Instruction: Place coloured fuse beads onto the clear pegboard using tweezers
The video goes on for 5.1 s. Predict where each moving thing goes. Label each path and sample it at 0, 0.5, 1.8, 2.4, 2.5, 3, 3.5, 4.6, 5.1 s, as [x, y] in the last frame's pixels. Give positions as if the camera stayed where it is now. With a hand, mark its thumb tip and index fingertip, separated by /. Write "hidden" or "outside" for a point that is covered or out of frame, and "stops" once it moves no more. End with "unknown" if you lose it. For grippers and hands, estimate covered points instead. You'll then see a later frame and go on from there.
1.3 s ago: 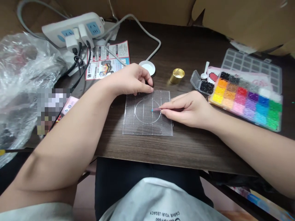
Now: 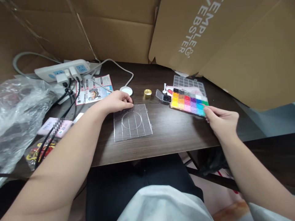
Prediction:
clear square pegboard: [132, 122] [132, 122] [132, 122] [139, 124] [138, 124] [138, 124] [135, 124] stops
pink tweezers: [206, 106] [210, 106] [153, 111] [157, 96] [157, 96] [156, 101] [154, 102] [154, 104] [152, 106]
right hand: [202, 109]/[203, 107] [206, 108]/[204, 108] [144, 114]/[160, 118] [147, 97]/[161, 107] [146, 98]/[162, 107] [145, 104]/[159, 109] [145, 107]/[159, 110] [142, 109]/[160, 110] [142, 111]/[160, 111]

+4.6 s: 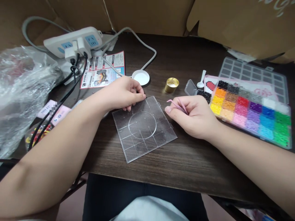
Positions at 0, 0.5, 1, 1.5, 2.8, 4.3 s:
clear square pegboard: [143, 128] [144, 129] [152, 129] [152, 132] [151, 130] [148, 128]
pink tweezers: [178, 106] [174, 109] [172, 110] [165, 144] [160, 141] [233, 94]
left hand: [145, 100]/[142, 100] [148, 102]/[142, 101] [152, 100]/[148, 101] [141, 113]/[145, 106] [140, 112]/[147, 101] [139, 113]/[151, 102]
right hand: [156, 110]/[186, 118] [155, 113]/[186, 119] [174, 97]/[174, 117] [162, 142]/[172, 147] [154, 138]/[164, 146] [209, 94]/[238, 104]

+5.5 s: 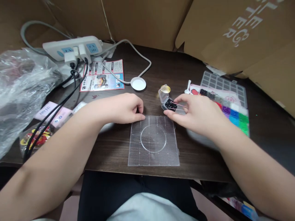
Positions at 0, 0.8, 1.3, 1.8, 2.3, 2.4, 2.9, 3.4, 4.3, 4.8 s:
clear square pegboard: [153, 139] [158, 140] [162, 134] [161, 135] [159, 134] [159, 134] [155, 133] stops
pink tweezers: [179, 107] [168, 101] [167, 108] [169, 106] [169, 100] [167, 102] [161, 110] [165, 95] [163, 99] [162, 102]
small clear box of black beads: [170, 105] [158, 102] [158, 103] [155, 103] stops
left hand: [143, 119]/[138, 118] [146, 116]/[135, 119] [149, 111]/[144, 103] [149, 112]/[145, 105] [148, 117]/[143, 109] [147, 117]/[142, 109] [147, 112]/[142, 109] [153, 110]/[146, 96] [150, 112]/[146, 104] [151, 111]/[147, 102]
right hand: [166, 111]/[175, 106] [154, 102]/[168, 96] [159, 110]/[165, 106] [161, 108]/[165, 110] [171, 92]/[170, 116] [168, 94]/[171, 117] [158, 107]/[173, 121] [166, 95]/[164, 107] [162, 100]/[159, 105] [163, 106]/[162, 109]

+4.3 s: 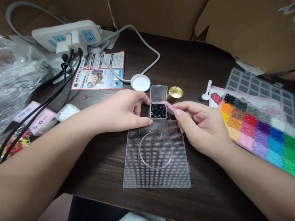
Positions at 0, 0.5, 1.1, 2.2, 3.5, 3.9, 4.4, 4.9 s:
pink tweezers: [171, 107] [169, 111] [176, 117] [173, 118] [170, 116] [170, 121] [164, 133] [162, 133]
black fuse bead: hidden hidden hidden hidden hidden [157, 119] [151, 132] [150, 132]
left hand: [152, 122]/[149, 109] [153, 120]/[150, 106] [149, 112]/[149, 105] stops
right hand: [170, 109]/[165, 114] [170, 117]/[169, 120] [169, 119]/[167, 122] [170, 118]/[165, 121] [169, 117]/[168, 125] [168, 122]/[164, 128] [163, 134]/[159, 139] [161, 134]/[158, 140]

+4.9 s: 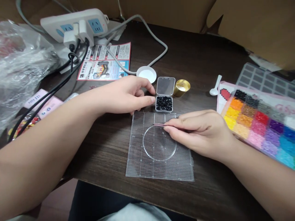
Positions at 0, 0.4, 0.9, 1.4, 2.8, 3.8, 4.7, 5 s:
pink tweezers: [166, 126] [167, 127] [169, 126] [168, 126] [178, 110] [180, 109] stops
left hand: [154, 103]/[154, 98] [153, 104]/[154, 99] [154, 106]/[153, 99] [154, 106]/[153, 99] [154, 106]/[154, 99] [157, 122]/[150, 99] [156, 118]/[153, 99] [151, 112]/[150, 98]
right hand: [166, 126]/[162, 133] [167, 126]/[164, 136] [167, 127]/[162, 132] [168, 128]/[161, 132] [175, 112]/[170, 111] [176, 111]/[172, 115] stops

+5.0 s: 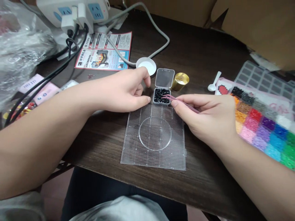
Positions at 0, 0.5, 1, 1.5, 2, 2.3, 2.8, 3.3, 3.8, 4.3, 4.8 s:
pink tweezers: [177, 101] [176, 103] [175, 102] [168, 115] [169, 116] [170, 116] [169, 118] [168, 117] stops
left hand: [149, 104]/[149, 90] [147, 99]/[143, 85] [149, 98]/[147, 85] [149, 99]/[151, 86] [148, 98]/[150, 85] [147, 101]/[148, 90] [148, 98]/[149, 90] [146, 96]/[150, 89] [142, 90]/[149, 87] [151, 99]/[151, 91] [147, 91]/[150, 89]
right hand: [172, 103]/[169, 107] [171, 105]/[167, 106] [172, 105]/[168, 102] [165, 117]/[160, 120] [167, 117]/[164, 123] [168, 118]/[164, 124] [167, 118]/[165, 128] [167, 117]/[164, 126] [167, 117]/[164, 125] [165, 120]/[160, 126] [165, 119]/[162, 126]

